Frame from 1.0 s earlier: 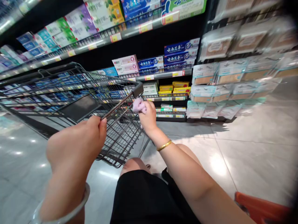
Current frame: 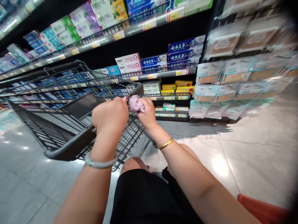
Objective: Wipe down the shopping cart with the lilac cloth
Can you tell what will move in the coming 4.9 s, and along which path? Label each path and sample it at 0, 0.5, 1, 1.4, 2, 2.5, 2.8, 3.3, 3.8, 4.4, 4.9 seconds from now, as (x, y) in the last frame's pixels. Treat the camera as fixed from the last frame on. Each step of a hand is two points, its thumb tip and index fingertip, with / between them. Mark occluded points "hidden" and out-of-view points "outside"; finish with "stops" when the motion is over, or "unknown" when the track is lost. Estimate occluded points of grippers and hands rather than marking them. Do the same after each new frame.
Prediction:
lilac cloth: (136, 104) (142, 112) (134, 111) (137, 111) (137, 132) (135, 132) (133, 131) (130, 134) (126, 126) (121, 114) (118, 114)
dark wire shopping cart: (81, 112) (69, 120) (63, 123) (69, 122) (58, 129) (58, 132) (60, 134) (62, 132) (61, 136) (71, 131) (71, 131)
left hand: (125, 100)/(117, 108) (105, 114)/(99, 123) (110, 103)/(106, 112) (130, 99)/(119, 108) (119, 116)/(103, 127) (109, 131)/(91, 145) (107, 136)/(89, 153) (101, 146)/(82, 164) (100, 152)/(79, 171) (108, 133)/(95, 120) (105, 134)/(98, 122)
right hand: (140, 110)/(137, 105) (142, 113)/(141, 110) (137, 116)/(135, 111) (138, 114)/(135, 110) (134, 130)/(132, 131) unknown

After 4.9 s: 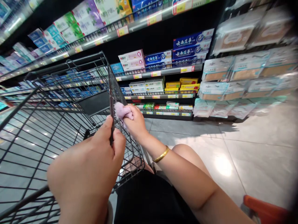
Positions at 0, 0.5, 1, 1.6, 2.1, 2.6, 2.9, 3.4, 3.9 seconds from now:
dark wire shopping cart: (77, 129) (77, 129) (76, 130) (75, 129) (74, 130) (70, 133) (70, 133) (69, 134) (68, 132)
left hand: (112, 133)/(104, 121) (114, 132)/(103, 123) (112, 131)/(106, 142) (113, 131)/(105, 142) (112, 131)/(106, 143) (112, 132)/(105, 141) (112, 132)/(106, 141) (111, 132)/(104, 137) (113, 123)/(106, 128)
right hand: (125, 119)/(122, 114) (126, 120)/(123, 116) (127, 121)/(123, 117) (124, 116)/(122, 109) (127, 117)/(126, 110) (127, 118)/(125, 111) (124, 115)/(124, 107) (125, 121)/(123, 114) (127, 122)/(124, 116)

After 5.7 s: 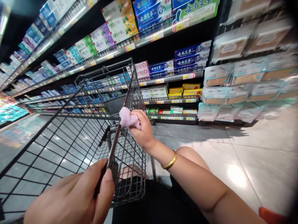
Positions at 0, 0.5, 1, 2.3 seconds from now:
lilac cloth: (129, 118) (131, 119) (135, 120) (135, 132)
right hand: (131, 126)/(129, 117) (133, 125)/(131, 119) (135, 124)/(133, 119) (136, 134)/(134, 132)

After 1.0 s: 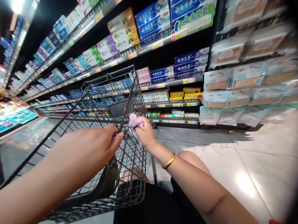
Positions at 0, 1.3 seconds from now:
lilac cloth: (136, 124) (135, 135)
left hand: (114, 138)/(109, 146) (122, 120)/(120, 124)
right hand: (135, 128)/(133, 123) (136, 137)/(135, 136)

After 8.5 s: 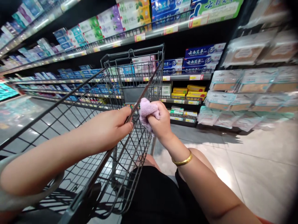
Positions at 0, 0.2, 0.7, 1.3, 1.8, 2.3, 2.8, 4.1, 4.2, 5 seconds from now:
lilac cloth: (148, 112) (140, 117) (146, 115) (148, 114) (143, 115) (140, 117) (146, 114) (147, 114) (142, 116) (147, 116)
right hand: (149, 116)/(147, 110) (143, 122)/(140, 115) (148, 118)/(146, 112) (149, 118)/(147, 111) (145, 121)/(143, 114) (143, 122)/(141, 116) (147, 120)/(144, 114) (147, 119)/(145, 113) (143, 122)/(142, 116) (147, 121)/(145, 115)

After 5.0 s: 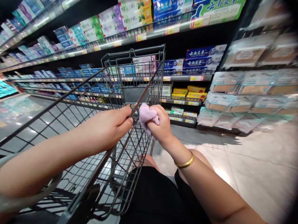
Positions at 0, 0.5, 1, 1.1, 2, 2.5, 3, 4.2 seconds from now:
lilac cloth: (148, 116) (142, 119) (143, 120) (145, 119) (146, 117) (146, 114) (145, 109) (151, 100)
dark wire shopping cart: (103, 133) (103, 133) (103, 133) (103, 132) (103, 133) (104, 132) (104, 130) (115, 124)
left hand: (134, 120)/(126, 125) (133, 120)/(127, 125) (134, 119)/(126, 124) (134, 119)/(126, 124) (134, 120)/(127, 125) (134, 121)/(126, 126) (132, 122)/(124, 126) (137, 126)/(131, 130)
right hand: (148, 121)/(146, 115) (144, 126)/(142, 119) (144, 126)/(142, 121) (146, 125)/(144, 119) (148, 123)/(146, 117) (147, 121)/(145, 115) (146, 115)/(145, 105) (150, 108)/(145, 97)

